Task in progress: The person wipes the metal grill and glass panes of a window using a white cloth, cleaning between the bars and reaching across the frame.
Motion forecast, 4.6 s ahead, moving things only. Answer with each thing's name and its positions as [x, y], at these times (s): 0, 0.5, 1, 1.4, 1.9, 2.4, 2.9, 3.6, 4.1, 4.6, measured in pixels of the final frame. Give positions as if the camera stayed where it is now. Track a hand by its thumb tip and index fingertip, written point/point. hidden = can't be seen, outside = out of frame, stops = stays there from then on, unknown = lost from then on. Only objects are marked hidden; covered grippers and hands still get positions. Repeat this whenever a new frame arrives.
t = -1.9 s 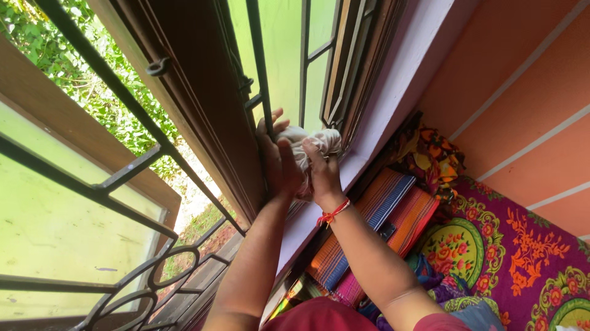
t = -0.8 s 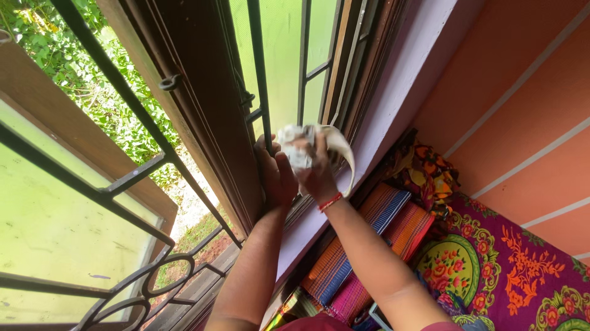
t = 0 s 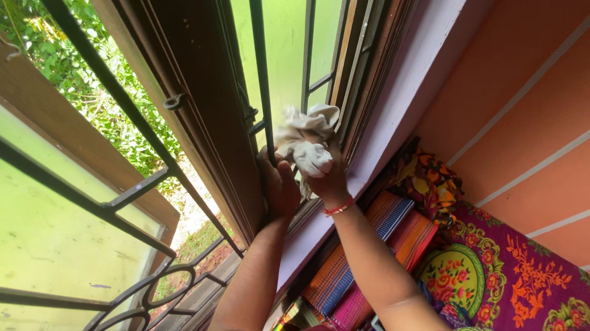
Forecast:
white cleaning cloth: [307, 140] [336, 104] [325, 125] [317, 138] [327, 163] [339, 108] [339, 115] [334, 146] [332, 154] [330, 151]
left hand: [285, 161]/[275, 145] [283, 158]/[277, 146] [286, 160]/[277, 147] [313, 166]/[265, 151] [325, 94]/[307, 85] [317, 99]/[309, 99] [320, 100]/[309, 101] [324, 96]/[314, 98] [321, 95]/[316, 94] [317, 95]/[312, 96]
right hand: [294, 156]/[308, 134] [337, 114]/[358, 98] [327, 129]/[334, 108] [314, 139]/[321, 124] [316, 149]/[326, 132] [322, 119]/[328, 106] [337, 108]/[335, 98] [326, 155]/[335, 133] [329, 154]/[334, 127] [323, 146]/[327, 127]

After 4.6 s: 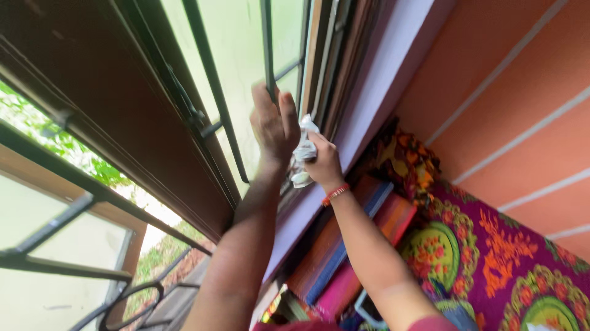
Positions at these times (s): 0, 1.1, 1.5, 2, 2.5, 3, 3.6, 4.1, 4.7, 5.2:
white cleaning cloth: [305, 150] [311, 116] [303, 158] [317, 121] [318, 145] [316, 159] [323, 154] [305, 178] [313, 154] [305, 169]
right hand: [297, 146]/[301, 124] [288, 130]/[297, 106] [293, 158]/[303, 132] [307, 116]/[322, 100] [315, 139]/[318, 132] [314, 143]/[318, 136] [325, 144]/[328, 135] [305, 173]/[306, 165] [314, 150]/[315, 138] [303, 170]/[304, 149]

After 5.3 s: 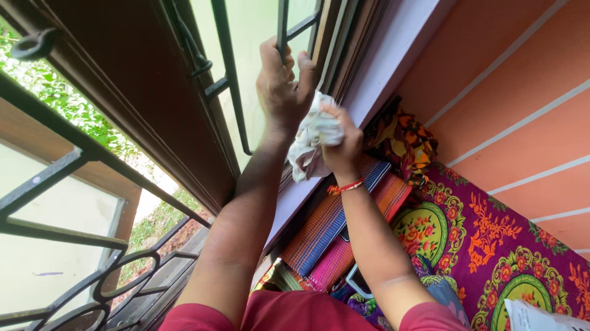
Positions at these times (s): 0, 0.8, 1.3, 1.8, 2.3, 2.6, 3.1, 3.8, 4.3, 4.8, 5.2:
white cleaning cloth: [314, 133] [318, 111] [303, 145] [306, 118] [301, 133] [304, 136] [349, 66] [321, 81] [315, 60] [321, 15] [318, 40]
left hand: [302, 51]/[290, 48] [296, 44]/[284, 42] [294, 43]/[284, 42] [294, 40]/[282, 38] [298, 43]/[286, 40] [301, 44]/[288, 41] [293, 43]/[286, 39] [298, 42]/[287, 38] [295, 43]/[285, 37] [297, 47]/[287, 38] [297, 50]/[287, 45]
right hand: [319, 120]/[326, 103] [308, 108]/[312, 81] [302, 114]/[302, 85] [301, 116]/[305, 89] [291, 101]/[306, 70] [292, 114]/[297, 86] [340, 71]/[374, 43] [291, 84]/[296, 68] [305, 60]/[304, 46] [341, 6]/outside [316, 46]/[319, 27]

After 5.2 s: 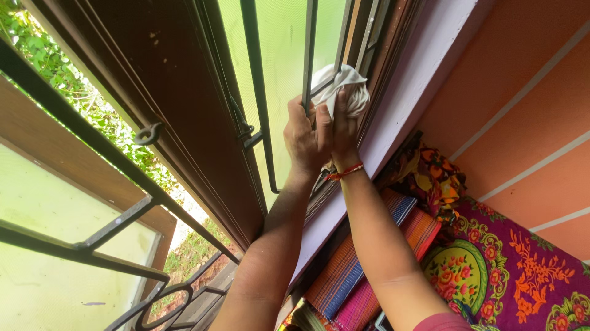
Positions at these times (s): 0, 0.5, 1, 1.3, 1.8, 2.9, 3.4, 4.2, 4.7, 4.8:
white cleaning cloth: [338, 90] [341, 117] [338, 101] [345, 123] [343, 134] [342, 123] [338, 112] [347, 140] [344, 120] [344, 137]
right hand: [337, 96]/[338, 79] [328, 119]/[322, 110] [360, 71]/[349, 63] [330, 120]/[324, 110] [332, 129]/[326, 117] [327, 119]/[326, 112] [328, 109]/[325, 102] [327, 141]/[333, 122] [332, 132]/[350, 111] [330, 135]/[349, 117]

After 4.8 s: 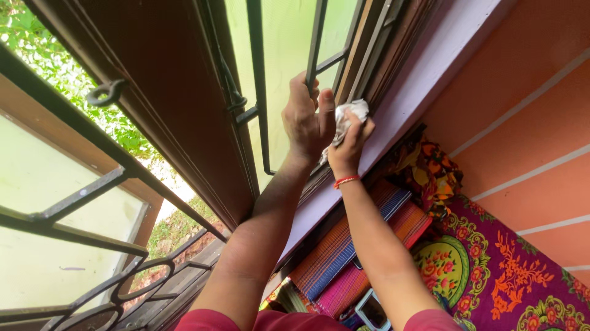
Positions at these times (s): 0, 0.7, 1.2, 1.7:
white cleaning cloth: [347, 121] [341, 122] [346, 108] [357, 63]
right hand: [333, 118]/[354, 101] [339, 117]/[342, 104] [330, 113]/[349, 96] [349, 62]/[375, 42]

